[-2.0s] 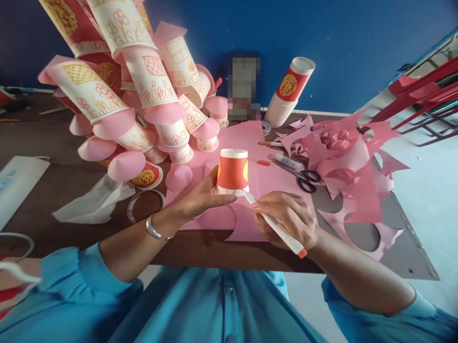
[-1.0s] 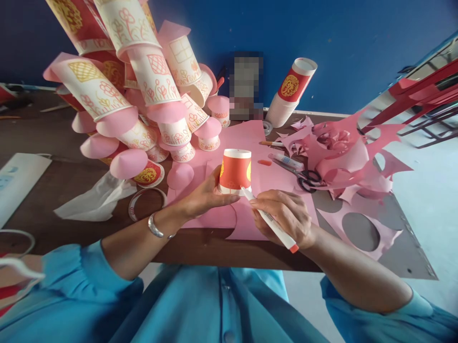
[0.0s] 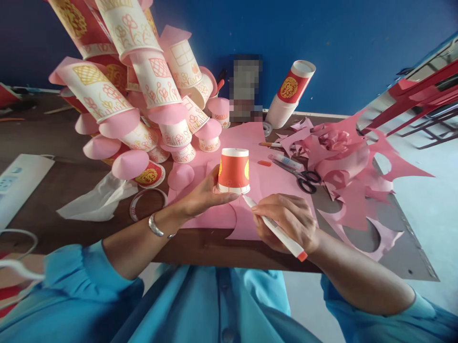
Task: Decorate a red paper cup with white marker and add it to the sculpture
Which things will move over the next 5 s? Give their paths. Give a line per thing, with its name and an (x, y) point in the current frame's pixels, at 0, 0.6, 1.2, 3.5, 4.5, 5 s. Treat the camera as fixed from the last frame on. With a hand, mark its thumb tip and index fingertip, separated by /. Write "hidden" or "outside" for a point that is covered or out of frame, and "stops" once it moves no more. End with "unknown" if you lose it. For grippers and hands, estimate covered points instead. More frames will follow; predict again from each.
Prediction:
left hand: (244, 196)/(242, 170) (245, 199)/(242, 173) (247, 200)/(242, 174) (240, 196)/(242, 169) (240, 200)/(242, 175) (241, 200)/(242, 180)
right hand: (259, 211)/(254, 215) (260, 209)/(253, 212) (258, 209)/(252, 212) (261, 211)/(254, 202) (257, 213)/(253, 214) (256, 212)/(251, 214)

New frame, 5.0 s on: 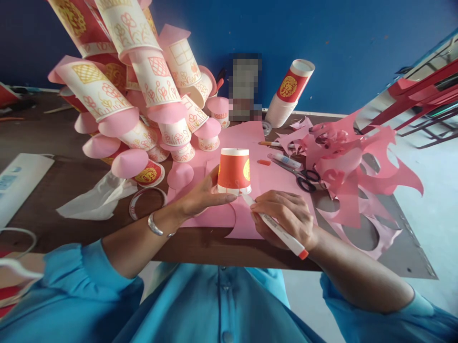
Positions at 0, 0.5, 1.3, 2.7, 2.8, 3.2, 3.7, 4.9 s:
white marker with red end: (275, 226) (283, 211) (281, 227) (278, 226) (278, 226) (278, 226) (281, 228) (279, 224)
right hand: (255, 210)/(250, 212) (263, 201)/(260, 193) (255, 215)/(253, 211) (256, 210)/(253, 209) (257, 209)/(253, 209) (257, 209)/(253, 211) (259, 209)/(256, 216) (256, 206)/(254, 208)

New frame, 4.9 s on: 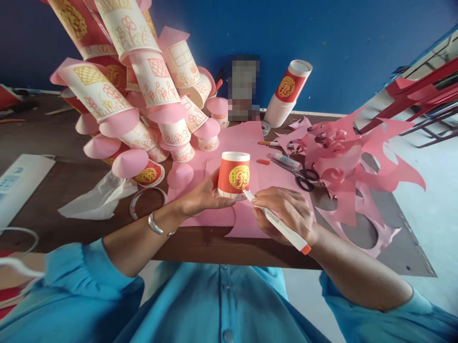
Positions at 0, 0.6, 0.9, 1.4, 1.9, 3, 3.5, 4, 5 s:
white marker with red end: (277, 222) (278, 223) (283, 228) (276, 201) (283, 223) (277, 223) (277, 224) (275, 219) (284, 224)
left hand: (237, 204)/(241, 174) (237, 203)/(242, 176) (238, 201)/(242, 181) (235, 193)/(242, 166) (238, 197)/(239, 174) stops
right hand: (255, 205)/(252, 206) (256, 206)/(254, 210) (260, 210)/(257, 211) (258, 193)/(254, 183) (260, 208)/(253, 205) (254, 209)/(251, 212) (255, 209)/(251, 210) (253, 206)/(251, 205) (260, 208)/(257, 208)

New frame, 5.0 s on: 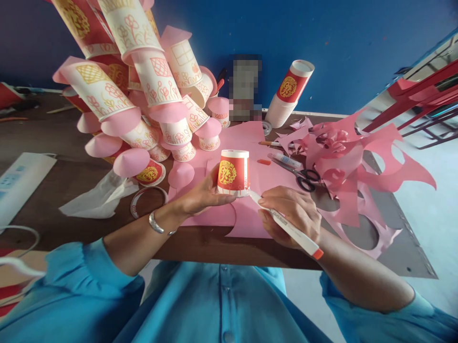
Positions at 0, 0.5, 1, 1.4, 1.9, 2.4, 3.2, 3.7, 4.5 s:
white marker with red end: (286, 224) (277, 212) (281, 225) (281, 223) (277, 221) (282, 226) (278, 222) (279, 223) (283, 214)
left hand: (239, 200)/(240, 178) (237, 198)/(244, 171) (238, 197)/(241, 165) (237, 196)/(240, 165) (237, 199)/(240, 164) (237, 200)/(240, 168) stops
right hand: (261, 208)/(258, 208) (258, 203)/(253, 193) (260, 209)/(255, 207) (259, 208)/(256, 207) (255, 207)/(254, 207) (258, 209)/(256, 210) (256, 207)/(255, 207) (257, 207)/(255, 209) (262, 201)/(259, 195)

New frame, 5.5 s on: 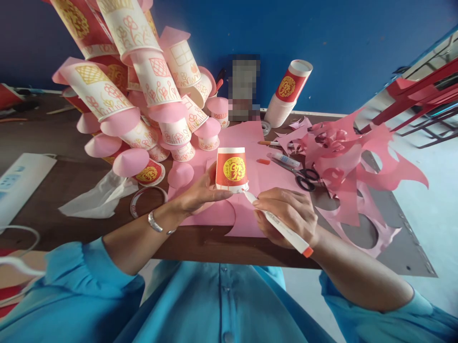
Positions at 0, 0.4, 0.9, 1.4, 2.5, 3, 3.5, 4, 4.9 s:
white marker with red end: (278, 224) (276, 221) (277, 223) (277, 223) (278, 219) (284, 227) (279, 208) (279, 219) (278, 224)
right hand: (258, 208)/(254, 210) (256, 207)/(253, 207) (255, 209)/(254, 212) (255, 208)/(253, 209) (255, 206)/(254, 207) (260, 209)/(258, 211) (260, 199)/(256, 191) (259, 209)/(255, 203) (258, 208)/(253, 211)

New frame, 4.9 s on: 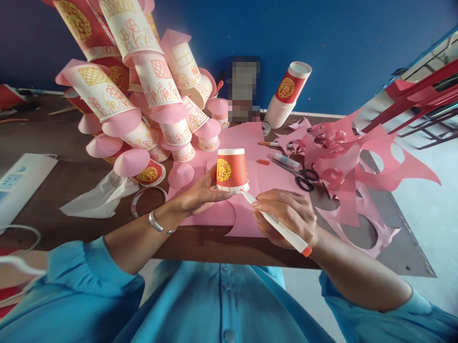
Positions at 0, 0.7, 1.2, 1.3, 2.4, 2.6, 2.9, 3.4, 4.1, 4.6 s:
white marker with red end: (277, 224) (270, 219) (274, 231) (275, 230) (275, 226) (274, 226) (274, 225) (275, 218) (272, 218) (269, 212)
left hand: (236, 197)/(241, 163) (234, 193)/(240, 159) (235, 195)/(242, 164) (234, 193)/(240, 163) (235, 196)/(241, 165) (235, 196)/(241, 164) (234, 196)/(240, 166) (229, 190)/(236, 174) (237, 197)/(246, 170) (234, 192)/(240, 163)
right hand: (257, 208)/(253, 211) (254, 210)/(249, 205) (254, 221)/(252, 217) (254, 220)/(254, 217) (254, 210)/(252, 210) (253, 211)/(252, 212) (254, 209)/(252, 211) (256, 210)/(254, 200) (255, 210)/(250, 200) (251, 204)/(249, 195)

